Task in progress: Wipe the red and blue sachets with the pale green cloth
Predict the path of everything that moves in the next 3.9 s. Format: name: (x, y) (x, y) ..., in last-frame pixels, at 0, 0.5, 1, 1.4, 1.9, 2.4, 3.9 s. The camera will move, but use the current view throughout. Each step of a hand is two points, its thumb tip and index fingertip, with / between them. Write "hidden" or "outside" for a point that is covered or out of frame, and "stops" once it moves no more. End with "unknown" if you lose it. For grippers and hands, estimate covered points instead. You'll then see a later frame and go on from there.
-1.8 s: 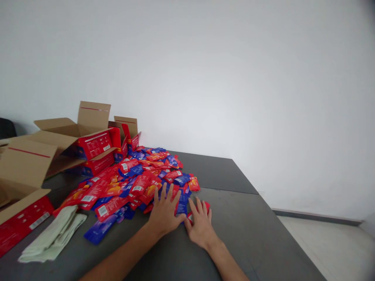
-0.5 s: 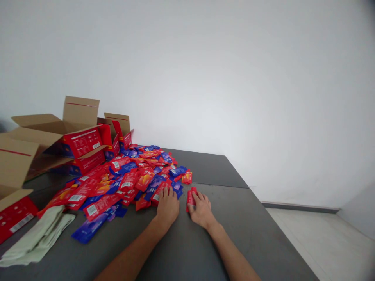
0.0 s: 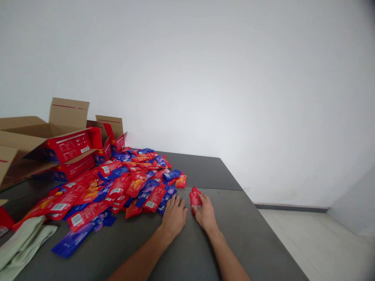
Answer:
red sachet with orange fruit print: (195, 200) (200, 196) (203, 196) (200, 194) (195, 189) (205, 187) (211, 189)
red sachet with orange fruit print: (181, 181) (182, 181) (182, 187) (183, 189) (185, 189) (192, 185) hidden
left hand: (186, 208)/(185, 201) (186, 194)/(186, 185) (189, 202)/(189, 194) (186, 205)/(189, 193) (187, 201)/(192, 195) (195, 196)/(198, 193) unknown
right hand: (195, 205)/(198, 194) (204, 201)/(207, 193) (205, 201)/(208, 196) (203, 200)/(203, 195) (201, 199)/(196, 191) (205, 202)/(203, 189) (213, 202)/(210, 190)

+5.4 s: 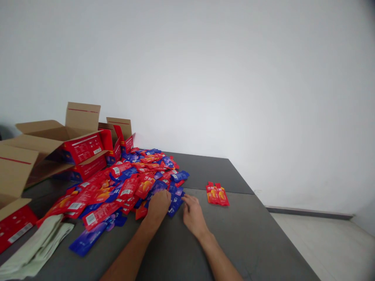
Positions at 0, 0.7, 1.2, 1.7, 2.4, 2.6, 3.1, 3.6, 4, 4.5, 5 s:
red sachet with orange fruit print: (162, 193) (188, 193) (183, 198) (175, 207) (189, 195) (197, 191) (209, 191) (207, 190) stops
left hand: (168, 193)/(169, 198) (189, 207)/(188, 205) (185, 200)/(183, 203) (170, 185)/(176, 189) (190, 202)/(189, 197) (197, 197)/(194, 190) (205, 196)/(208, 195) (211, 201)/(212, 193) (210, 201)/(211, 191) (184, 202)/(186, 192) (149, 188)/(151, 179)
right hand: (187, 203)/(180, 197) (187, 200)/(187, 205) (181, 206)/(183, 212) (178, 212)/(177, 222) (192, 198)/(190, 201) (215, 197)/(214, 190) (221, 207)/(215, 193) (223, 211)/(216, 193) (219, 206)/(214, 191) (194, 207)/(188, 196) (167, 206)/(162, 196)

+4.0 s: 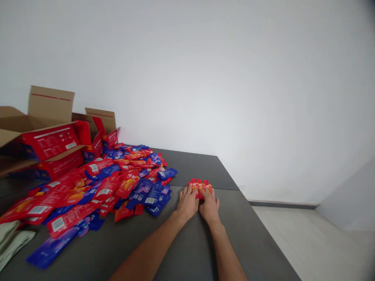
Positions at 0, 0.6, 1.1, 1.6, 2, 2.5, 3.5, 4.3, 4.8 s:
red sachet with orange fruit print: (127, 186) (127, 186) (126, 182) (130, 188) (151, 199) (148, 216) (142, 212) (150, 201) (175, 186)
left hand: (197, 199)/(198, 189) (170, 201)/(172, 191) (131, 188)/(134, 178) (133, 191)/(138, 184) (152, 195)/(154, 196) (149, 194)/(149, 202) (139, 188)/(140, 195) (155, 198)/(156, 197) (176, 195)/(174, 181)
right hand: (205, 204)/(201, 189) (180, 206)/(175, 194) (151, 206)/(146, 196) (155, 206)/(151, 199) (159, 200)/(161, 192) (154, 203)/(153, 210) (138, 221)/(141, 226) (153, 218)/(151, 200) (182, 199)/(181, 189)

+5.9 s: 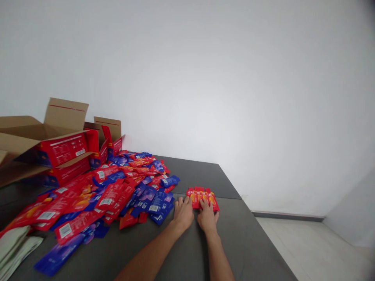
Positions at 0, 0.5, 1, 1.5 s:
left hand: (190, 209)/(193, 200) (193, 210)/(194, 198) (174, 207)/(176, 195) (130, 202)/(125, 189)
right hand: (203, 214)/(200, 200) (206, 216)/(202, 201) (185, 207)/(180, 197) (164, 214)/(160, 204)

